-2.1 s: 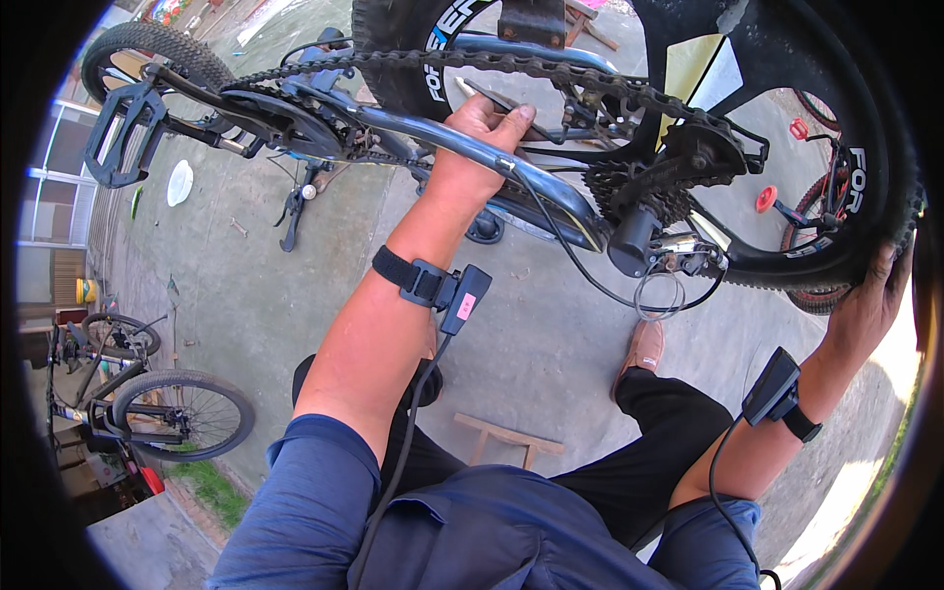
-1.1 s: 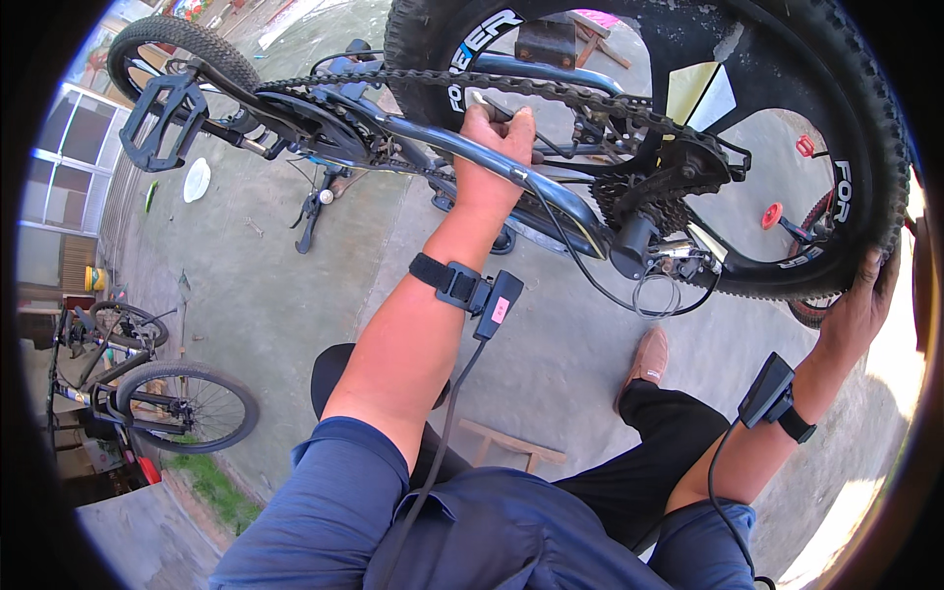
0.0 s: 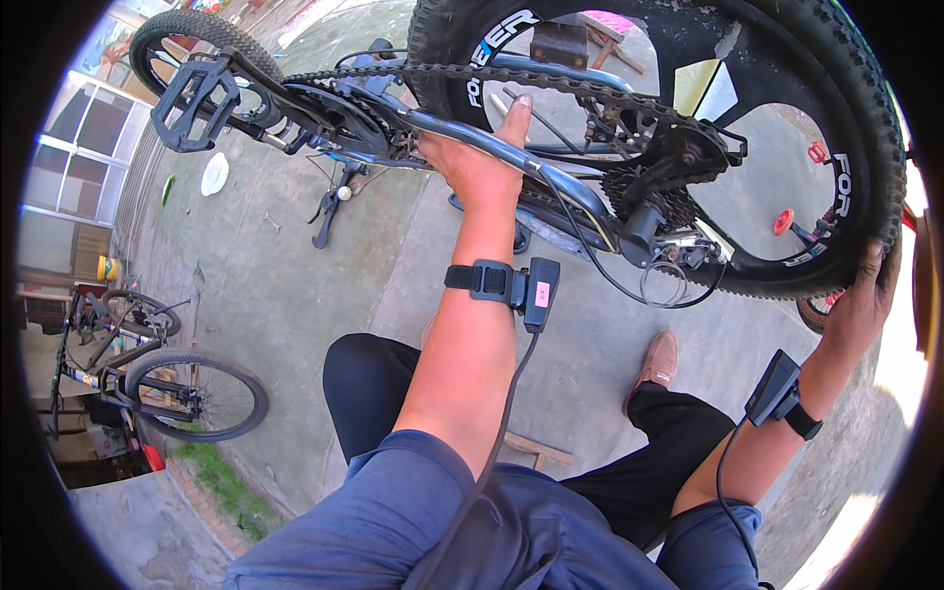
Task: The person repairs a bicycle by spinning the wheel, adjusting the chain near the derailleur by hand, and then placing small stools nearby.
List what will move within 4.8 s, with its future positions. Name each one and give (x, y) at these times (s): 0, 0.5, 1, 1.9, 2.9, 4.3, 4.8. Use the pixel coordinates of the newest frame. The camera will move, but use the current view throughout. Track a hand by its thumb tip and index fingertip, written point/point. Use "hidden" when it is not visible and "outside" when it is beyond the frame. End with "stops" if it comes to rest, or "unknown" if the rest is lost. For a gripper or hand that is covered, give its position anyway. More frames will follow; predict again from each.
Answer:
left hand: (528, 111)/(426, 100) (523, 101)/(434, 78) (517, 104)/(425, 86) (516, 101)/(416, 97) (511, 121)/(437, 106) (512, 97)/(513, 95) (502, 95)/(508, 95)

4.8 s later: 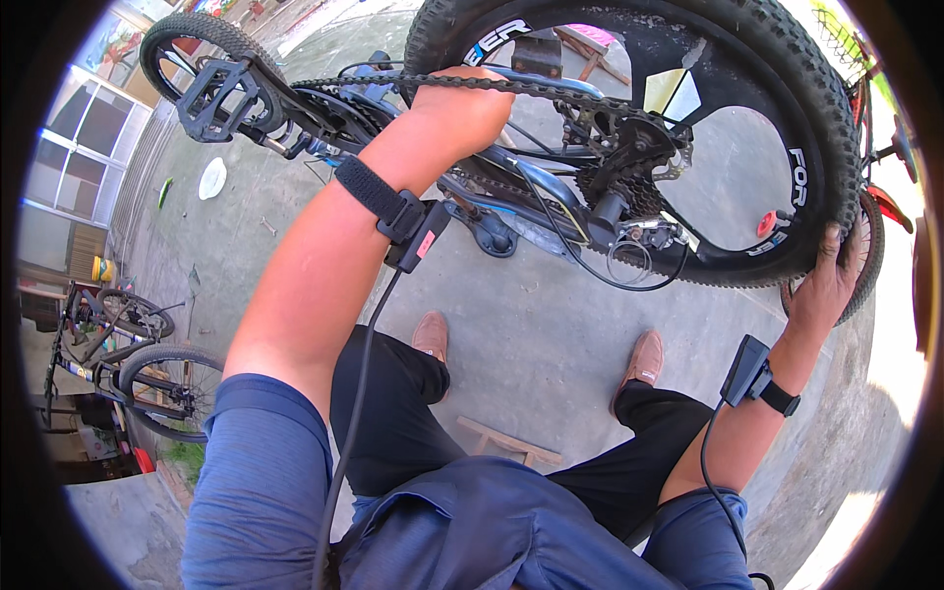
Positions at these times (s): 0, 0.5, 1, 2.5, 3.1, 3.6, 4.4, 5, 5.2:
metal hex key: (519, 133) (520, 136) (528, 137) (554, 140) hidden hidden (560, 142) stops
left hand: (486, 103)/(492, 103) (481, 106)/(488, 103) (493, 105)/(506, 103) (531, 126)/(551, 124) (536, 127)/(544, 129) (578, 138)/(574, 138) (532, 130)/(552, 124) (529, 125)/(546, 120) (538, 125)/(544, 121)

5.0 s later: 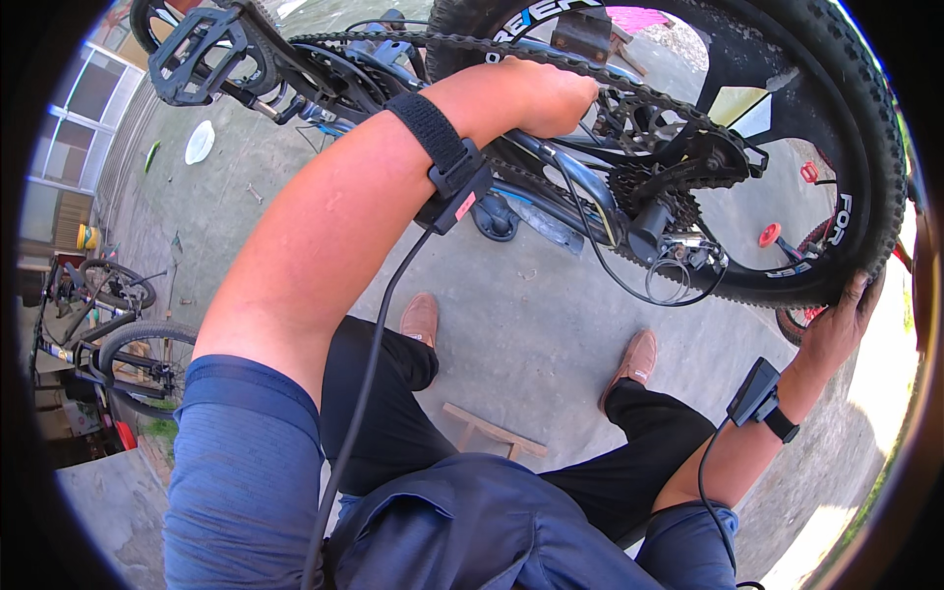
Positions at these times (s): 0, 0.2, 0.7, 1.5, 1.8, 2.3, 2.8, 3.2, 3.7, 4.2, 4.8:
metal hex key: (586, 133) (587, 131) (574, 131) hidden hidden hidden hidden (673, 103) (573, 151) (452, 156) (413, 179)
left hand: (559, 109)/(575, 106) (567, 110)/(572, 106) (559, 131)/(564, 123) (586, 81)/(590, 59) (600, 95)/(601, 79) (660, 124)/(660, 104) (654, 123)/(661, 113) (669, 106)/(668, 92) (564, 149)/(579, 136) (420, 180)/(428, 161) (393, 185)/(401, 164)
right hand: (865, 272)/(870, 253) (865, 272)/(869, 254) (863, 271)/(874, 255) (862, 272)/(875, 257) (863, 271)/(875, 255) (863, 272)/(874, 255) (863, 272)/(875, 255) (863, 270)/(876, 254) (862, 269)/(875, 252) (768, 325)/(785, 302) (848, 334)/(846, 281)

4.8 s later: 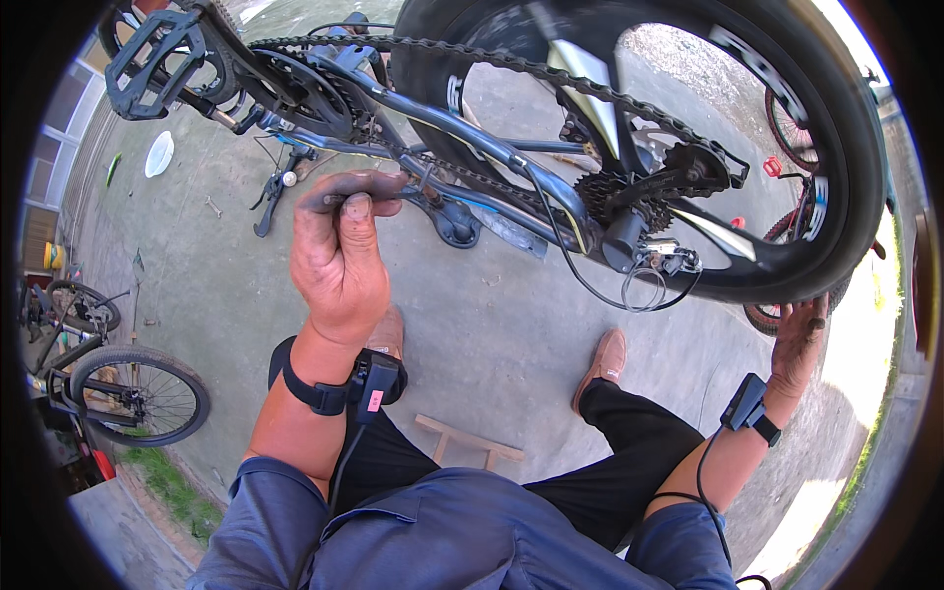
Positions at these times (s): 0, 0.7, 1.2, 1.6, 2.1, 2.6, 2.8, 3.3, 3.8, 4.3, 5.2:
metal hex key: (376, 193) (381, 200) (382, 202) (385, 202) (389, 204) (392, 204) (393, 203) (400, 206) (384, 154) (384, 119) hidden
left hand: (355, 200)/(363, 177) (357, 200)/(367, 183) (359, 200)/(368, 185) (361, 200)/(372, 182) (365, 199)/(377, 184) (372, 198)/(379, 188) (374, 196)/(380, 187) (383, 192)/(391, 185) (411, 133)/(426, 146) (413, 92)/(421, 120) (411, 91)/(418, 116)
right hand: (823, 325)/(818, 273) (842, 322)/(825, 267) (842, 320)/(824, 270) (837, 311)/(824, 267) (827, 302)/(819, 269) (826, 297)/(819, 267) (825, 296)/(818, 264) (820, 295)/(818, 267) (829, 289)/(826, 261) (862, 177)/(877, 149) (659, 368)/(661, 356)

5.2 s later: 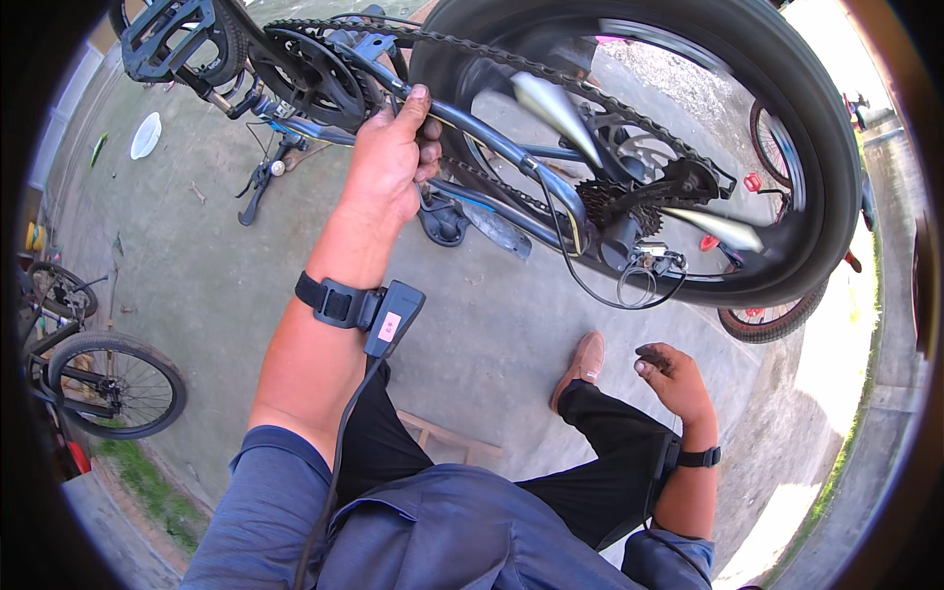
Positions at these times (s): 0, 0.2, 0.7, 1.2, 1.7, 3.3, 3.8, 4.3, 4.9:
right hand: (640, 366)/(641, 355) (600, 380)/(602, 363) (652, 304)/(676, 289) (625, 300)/(648, 276) (626, 299)/(647, 275) stops

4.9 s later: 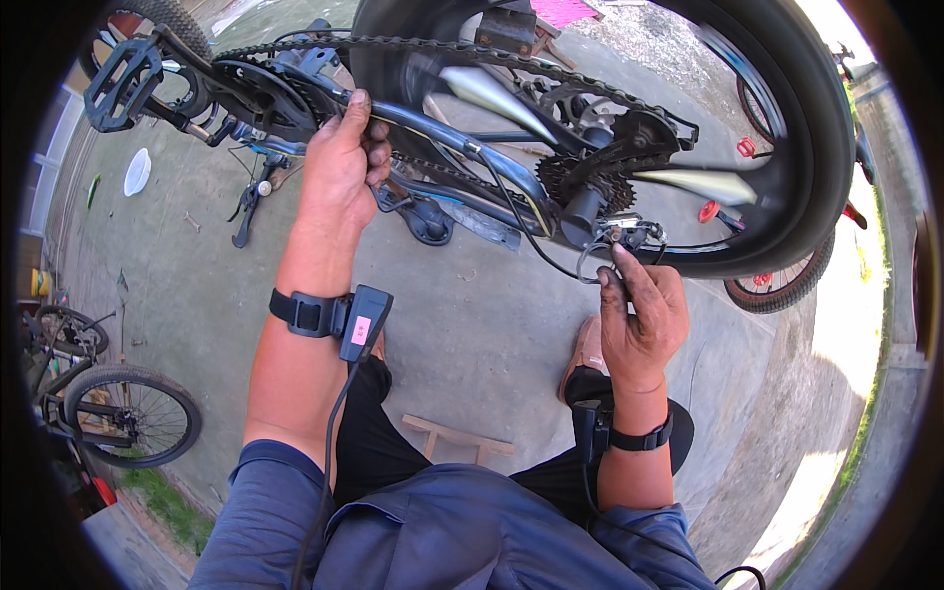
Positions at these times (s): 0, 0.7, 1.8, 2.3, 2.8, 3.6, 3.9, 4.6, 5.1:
metal hex key: (379, 202) (381, 202) (392, 256) (424, 347) (465, 445) hidden hidden hidden hidden
wooden stool with red and pale pink woven seat: (459, 442) (459, 442) (450, 449) (449, 483) (559, 444) (865, 323) (874, 221) (792, 5) outside
left hand: (361, 93)/(370, 114) (363, 93)/(372, 115) (370, 165)/(391, 180) (385, 275)/(395, 289) (502, 359)/(503, 384) (806, 381)/(780, 403) (833, 306)/(809, 332) (788, 115)/(776, 144) (724, 62)/(732, 88)
right hand: (611, 272)/(622, 247) (613, 274)/(625, 249) (469, 439)/(475, 437) (439, 514)/(450, 502) (557, 459)/(561, 459) (825, 361)/(817, 356) (847, 268)/(839, 265) (780, 53)/(777, 56) outside

